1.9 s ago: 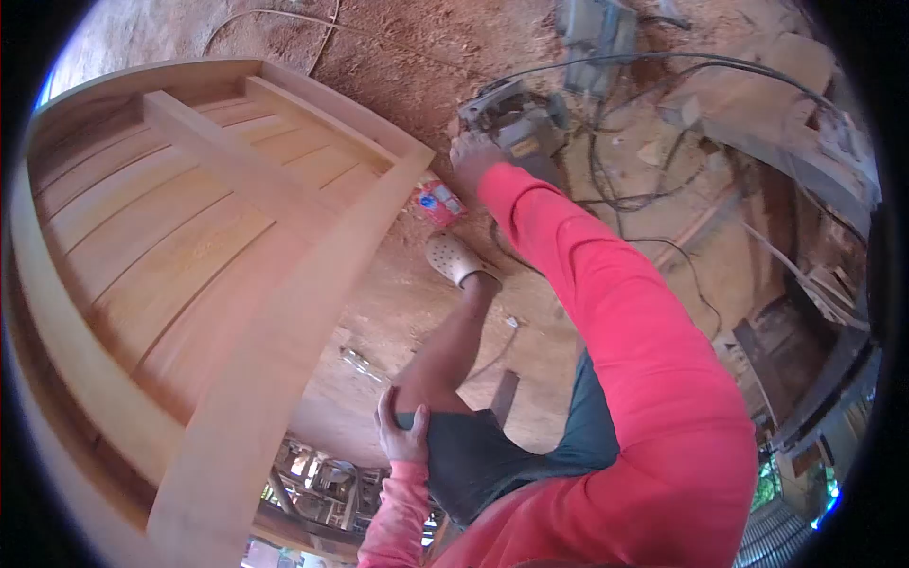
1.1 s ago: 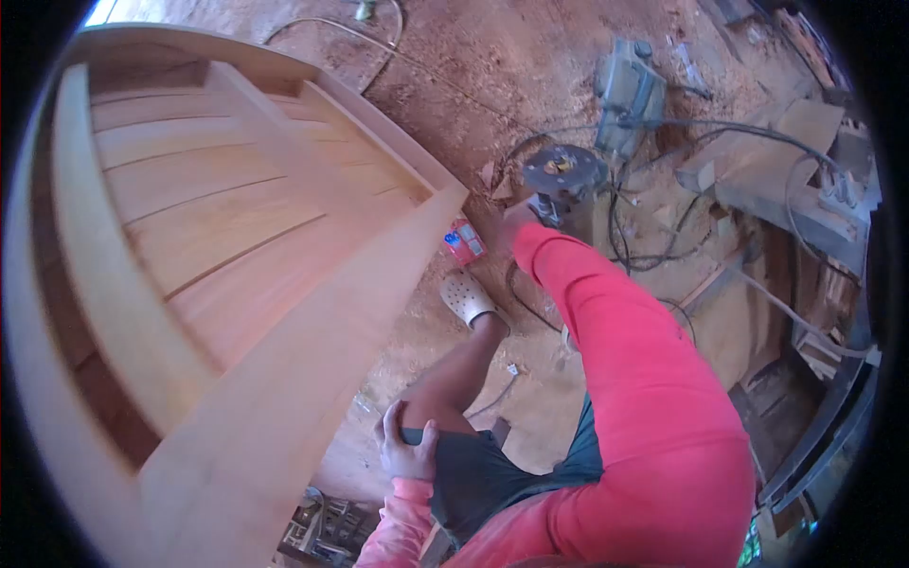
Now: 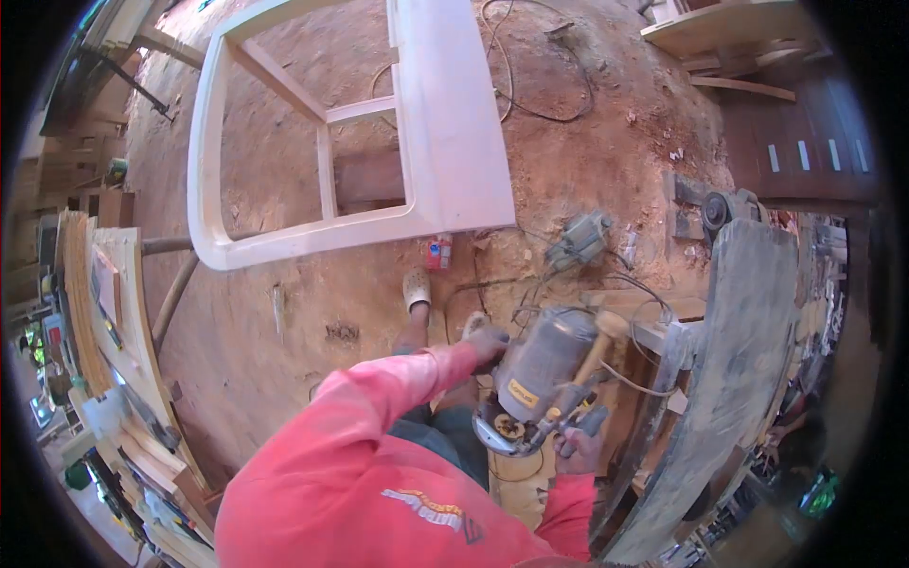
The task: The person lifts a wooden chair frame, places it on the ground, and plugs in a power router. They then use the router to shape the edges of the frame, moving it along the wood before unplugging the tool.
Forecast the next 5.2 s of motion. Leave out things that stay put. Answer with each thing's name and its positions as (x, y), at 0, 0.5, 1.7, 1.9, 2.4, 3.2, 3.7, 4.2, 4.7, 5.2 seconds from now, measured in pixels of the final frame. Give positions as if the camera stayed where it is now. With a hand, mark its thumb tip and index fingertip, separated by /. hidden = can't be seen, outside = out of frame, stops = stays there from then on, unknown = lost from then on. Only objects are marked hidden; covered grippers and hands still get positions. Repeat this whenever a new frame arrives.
grey plunge router: (543, 369) (630, 335) (630, 418) (656, 466) (504, 420) (450, 343) (451, 347) (435, 356) (409, 356) (396, 360)
dark router power cord with plug: (457, 291) (697, 170) (675, 316) (656, 338) (521, 368) (507, 309) (507, 309) (489, 351) (513, 325) (520, 333)
left hand: (510, 352)/(506, 348) (465, 249)/(467, 193) (674, 380)/(713, 337) (602, 458)/(654, 429) (439, 450)/(455, 428) (427, 381)/(427, 368) (424, 381)/(426, 367) (406, 384)/(403, 376) (375, 387)/(379, 379) (361, 394)/(362, 383)
right hand: (576, 430)/(579, 418) (625, 316)/(621, 293) (547, 358)/(548, 345) (527, 431)/(521, 425) (503, 391)/(492, 387) (670, 283)/(671, 279) (616, 281)/(610, 268) (496, 354)/(500, 353) (506, 326)/(505, 323) (533, 331)/(530, 329)

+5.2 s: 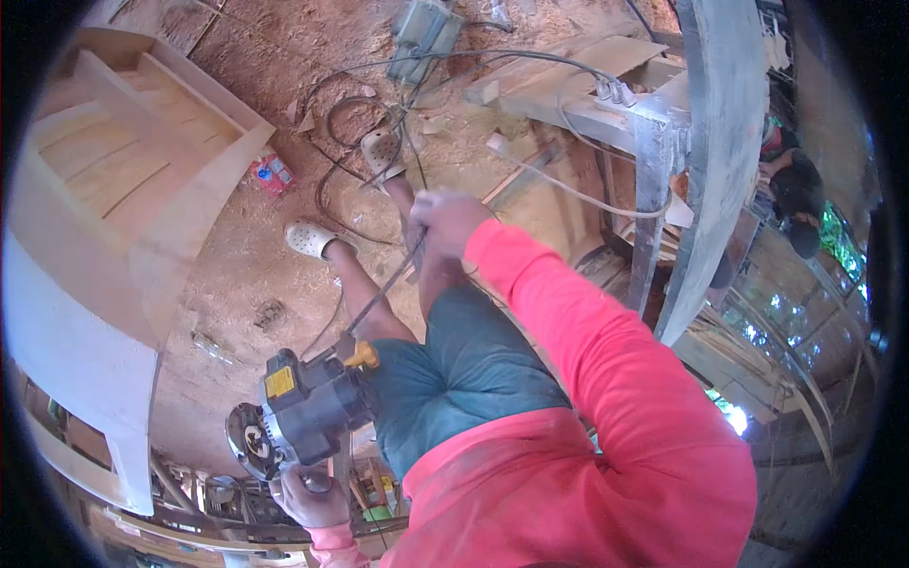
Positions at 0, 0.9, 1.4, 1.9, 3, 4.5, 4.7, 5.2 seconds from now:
grey plunge router: (308, 409) (287, 392) (296, 418) (301, 398) (304, 478) hidden hidden hidden
dark router power cord with plug: (409, 258) (286, 304) (366, 373) (343, 380) (503, 342) (664, 165) (562, 157) outside
left hand: (316, 480)/(306, 477) (312, 453)/(302, 442) (317, 467)/(264, 441) (331, 463)/(291, 453) (326, 508)/(279, 495) unknown
right hand: (428, 226)/(422, 222) (330, 405)/(329, 397) (401, 306)/(403, 301) (304, 486)/(308, 480) (420, 343)/(430, 330) (657, 229)/(647, 222) (605, 251)/(606, 253) (819, 204)/(801, 207)

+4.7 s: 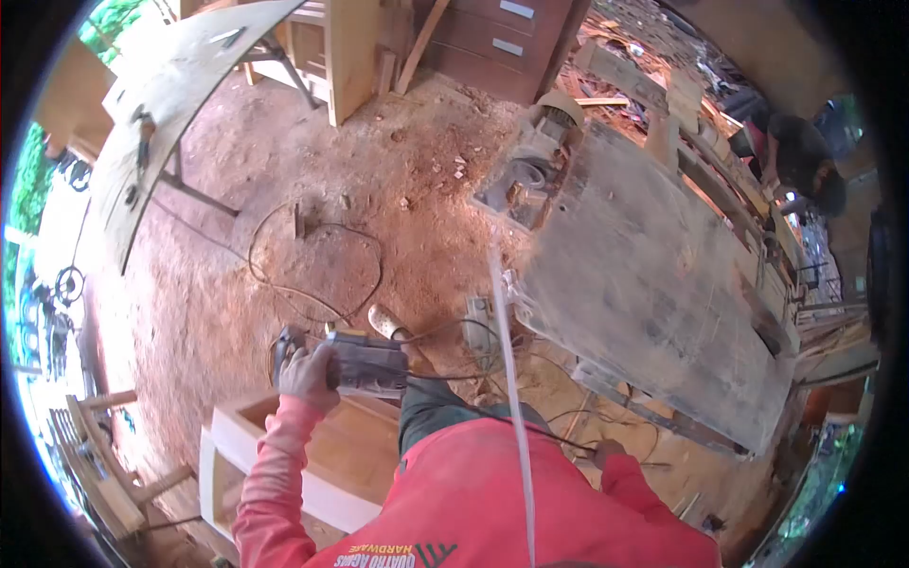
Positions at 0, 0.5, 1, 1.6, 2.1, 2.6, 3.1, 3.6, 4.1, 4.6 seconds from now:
grey plunge router: (355, 364) (265, 290) (252, 279) (326, 298) (364, 322) (354, 328) (351, 321) (345, 330) stops
dark router power cord with plug: (533, 429) (482, 371) (465, 196) (307, 246) (359, 278) (346, 251) (327, 267) (332, 266) (337, 277) (335, 274)
white power strip on wood block: (300, 220) (300, 220) (300, 220) (300, 220) (300, 220) (297, 228) (312, 244) stops
left hand: (331, 377)/(333, 352) (262, 312)/(257, 291) (253, 296)/(244, 285) (333, 303)/(322, 314) (360, 324)/(352, 338) (351, 331)/(344, 347) (350, 329)/(338, 341) (339, 336)/(333, 346) stops
right hand: (582, 451)/(594, 447) (664, 374)/(664, 377) outside (300, 205)/(303, 199) (324, 233)/(326, 226) (299, 224)/(293, 228) (280, 253)/(278, 254) (310, 237)/(317, 231) stops

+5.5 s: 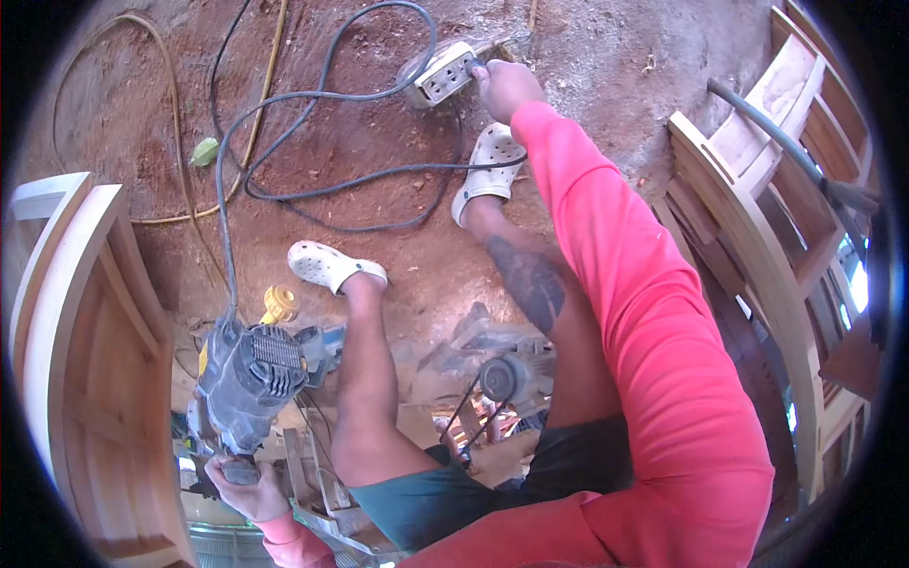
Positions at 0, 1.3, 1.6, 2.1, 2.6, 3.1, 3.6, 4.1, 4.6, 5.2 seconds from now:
grey plunge router: (249, 381) (296, 496) outside outside hidden hidden hidden hidden hidden hidden
left hand: (255, 467)/(230, 458) (319, 551)/(292, 555) outside outside unknown
right hand: (476, 71)/(488, 81) (389, 353)/(382, 339) (399, 510)/(384, 493) outside unknown

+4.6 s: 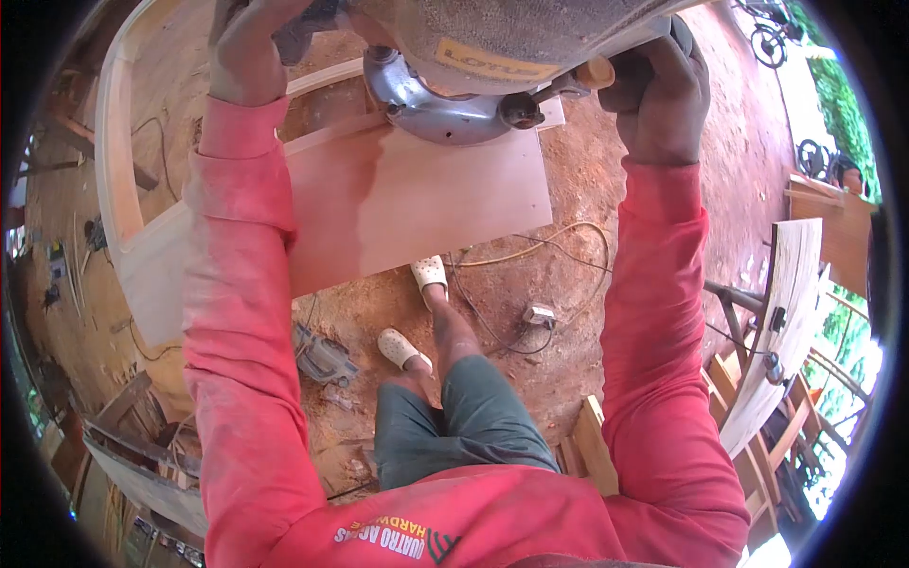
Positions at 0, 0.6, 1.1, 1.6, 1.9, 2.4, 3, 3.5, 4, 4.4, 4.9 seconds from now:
grey plunge router: (490, 50) (461, 45) (441, 98) (454, 108) (461, 105) (467, 111) (472, 119) (474, 120) (476, 119) (479, 115) (484, 115)
left hand: outside (233, 5)/outside outside outside outside outside outside outside outside outside outside
right hand: (647, 23)/(626, 14) (645, 15)/(604, 4) (665, 37)/(624, 28) (670, 28)/(613, 2) (670, 40)/(613, 9) (682, 45)/(625, 12) (682, 60)/(624, 19) (692, 77)/(642, 28) (688, 73)/(638, 37) (685, 79)/(644, 29) (688, 69)/(648, 35)

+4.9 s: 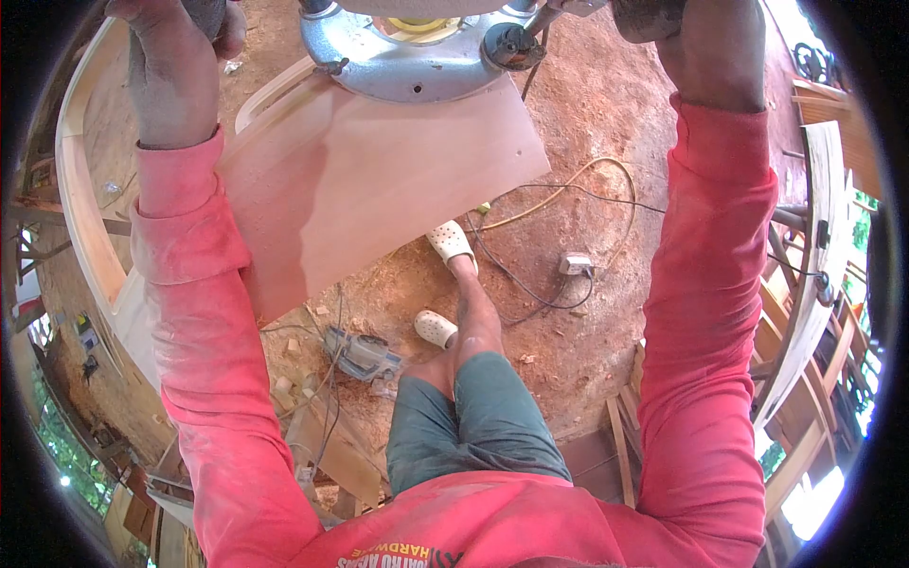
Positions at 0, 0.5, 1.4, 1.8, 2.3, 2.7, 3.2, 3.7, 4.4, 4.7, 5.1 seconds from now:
grey plunge router: (419, 26) (431, 42) (424, 56) (413, 65) outside outside (358, 24) (292, 93) (162, 218) (155, 232) (148, 247)

